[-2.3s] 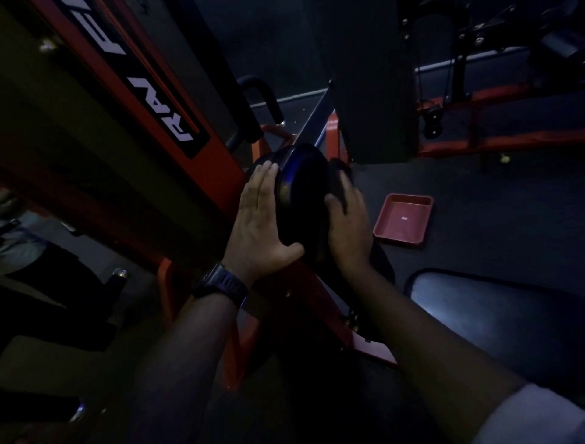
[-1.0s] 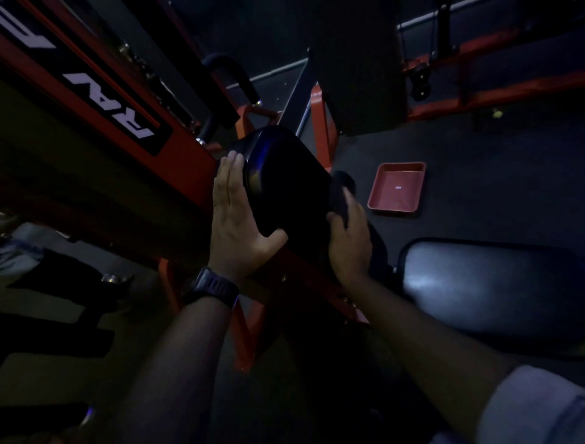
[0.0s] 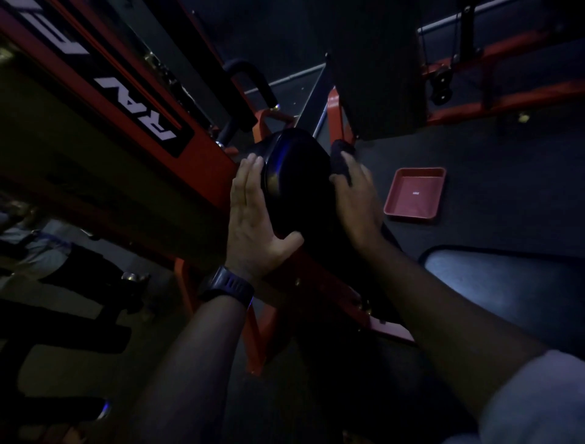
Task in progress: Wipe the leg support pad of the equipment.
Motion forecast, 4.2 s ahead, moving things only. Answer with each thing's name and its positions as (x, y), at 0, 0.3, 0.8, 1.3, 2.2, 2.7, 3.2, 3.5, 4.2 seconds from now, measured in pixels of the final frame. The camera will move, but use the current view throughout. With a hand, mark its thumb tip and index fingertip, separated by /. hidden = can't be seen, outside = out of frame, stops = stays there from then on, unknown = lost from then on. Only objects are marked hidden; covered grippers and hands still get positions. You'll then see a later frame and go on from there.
dark wiping cloth: (341, 160) (329, 148) (319, 175) (357, 193) (335, 207) (305, 190) (335, 149) (349, 166) (365, 208)
left hand: (298, 225)/(259, 163) (300, 225)/(260, 163) (298, 224)/(259, 161) (301, 224)/(256, 163) (307, 224)/(272, 176) (290, 225)/(259, 177) (296, 230)/(267, 177) (298, 230)/(274, 177) (309, 229)/(305, 180)
right hand: (332, 171)/(341, 146) (323, 151)/(325, 129) (306, 195)/(317, 156) (340, 211)/(358, 188) (325, 228)/(334, 188) (304, 218)/(295, 179) (327, 159)/(329, 138) (341, 179)/(346, 160) (349, 220)/(365, 197)

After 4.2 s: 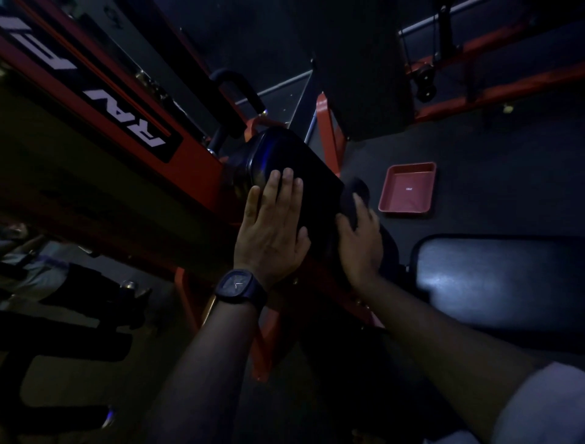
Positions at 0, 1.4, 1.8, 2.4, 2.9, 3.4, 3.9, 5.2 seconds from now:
dark wiping cloth: (352, 200) (323, 176) (333, 163) (339, 171) (351, 193) (344, 199) (357, 215) (335, 182)
left hand: (298, 223)/(290, 175) (304, 219)/(296, 178) (306, 220)/(300, 179) (306, 220)/(300, 179) (306, 220)/(299, 179) (304, 221)/(296, 179) (311, 222)/(307, 186) (324, 223)/(322, 189)
right hand: (337, 212)/(352, 189) (317, 202)/(323, 169) (333, 174)/(339, 150) (338, 188)/(343, 163) (334, 217)/(343, 189) (340, 219)/(347, 191) (339, 233)/(352, 205) (332, 206)/(334, 176)

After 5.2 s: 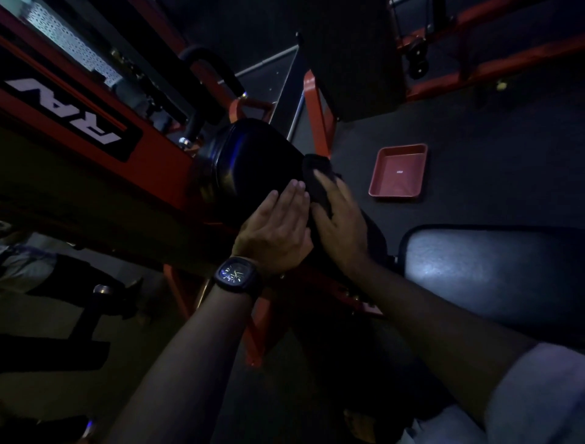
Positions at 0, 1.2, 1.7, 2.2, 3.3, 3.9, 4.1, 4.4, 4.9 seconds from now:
dark wiping cloth: (316, 178) (346, 191) (327, 205) (359, 224) (331, 180) (342, 191) (361, 192) (365, 199) (343, 211)
right hand: (313, 205)/(315, 171) (334, 208)/(349, 183) (330, 229)/(339, 197) (344, 239)/(362, 217) (332, 196)/(339, 172) (332, 209)/(342, 183) (351, 203)/(360, 187) (354, 208)/(368, 194) (334, 236)/(345, 207)

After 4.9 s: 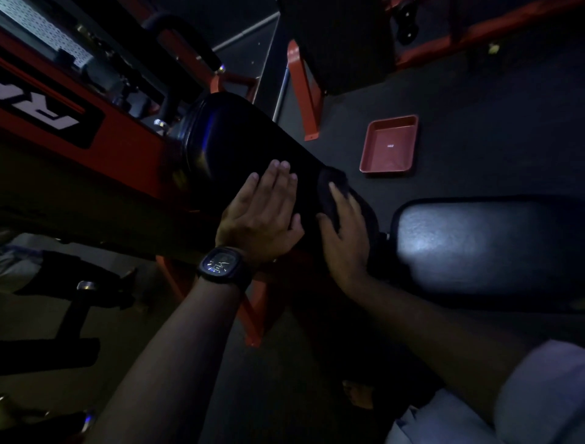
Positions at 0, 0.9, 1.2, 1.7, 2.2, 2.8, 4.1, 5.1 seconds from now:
dark wiping cloth: (331, 190) (358, 210) (366, 214) (343, 177) (340, 175) (344, 178) (338, 213) (352, 175)
left hand: (293, 208)/(286, 167) (295, 211)/(284, 161) (307, 216)/(294, 165) (324, 216)/(310, 169) (320, 217)/(305, 170) stops
right hand: (323, 217)/(333, 186) (340, 223)/(360, 201) (340, 219)/(359, 197) (338, 197)/(350, 171) (334, 196)/(343, 168) (336, 198)/(344, 174) (331, 239)/(339, 205) (352, 192)/(357, 169)

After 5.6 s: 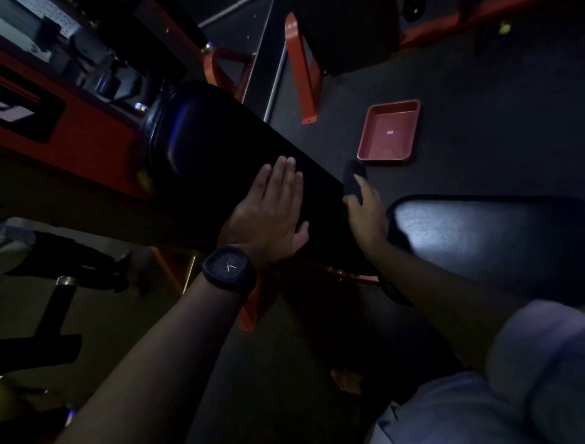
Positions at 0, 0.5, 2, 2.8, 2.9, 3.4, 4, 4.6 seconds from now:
dark wiping cloth: (354, 179) (357, 180) (350, 217) (372, 223) (362, 200) (352, 180) (329, 167) (368, 242)
right hand: (344, 202)/(353, 178) (354, 196)/(363, 175) (341, 237)/(358, 213) (367, 217)/(377, 203) (354, 224)/(364, 201) (350, 196)/(355, 176) (330, 189)/(331, 163) (364, 232)/(370, 229)

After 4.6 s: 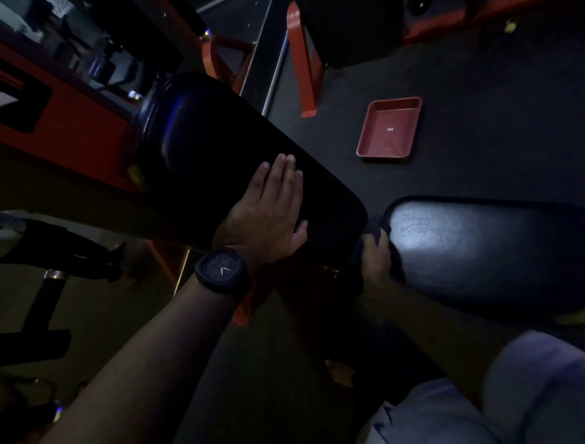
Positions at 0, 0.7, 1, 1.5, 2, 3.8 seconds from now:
dark wiping cloth: (366, 243) (338, 217) (323, 198) (337, 161) (337, 167) (170, 213)
left hand: (302, 215)/(289, 164) (302, 215)/(288, 165) (301, 212)/(290, 168) (298, 211)/(290, 167) (299, 211)/(291, 168) (172, 222)/(129, 130)
right hand: (362, 233)/(368, 230) (326, 237)/(341, 211) (311, 221)/(321, 190) (329, 179)/(340, 156) (330, 190)/(338, 164) (159, 238)/(150, 202)

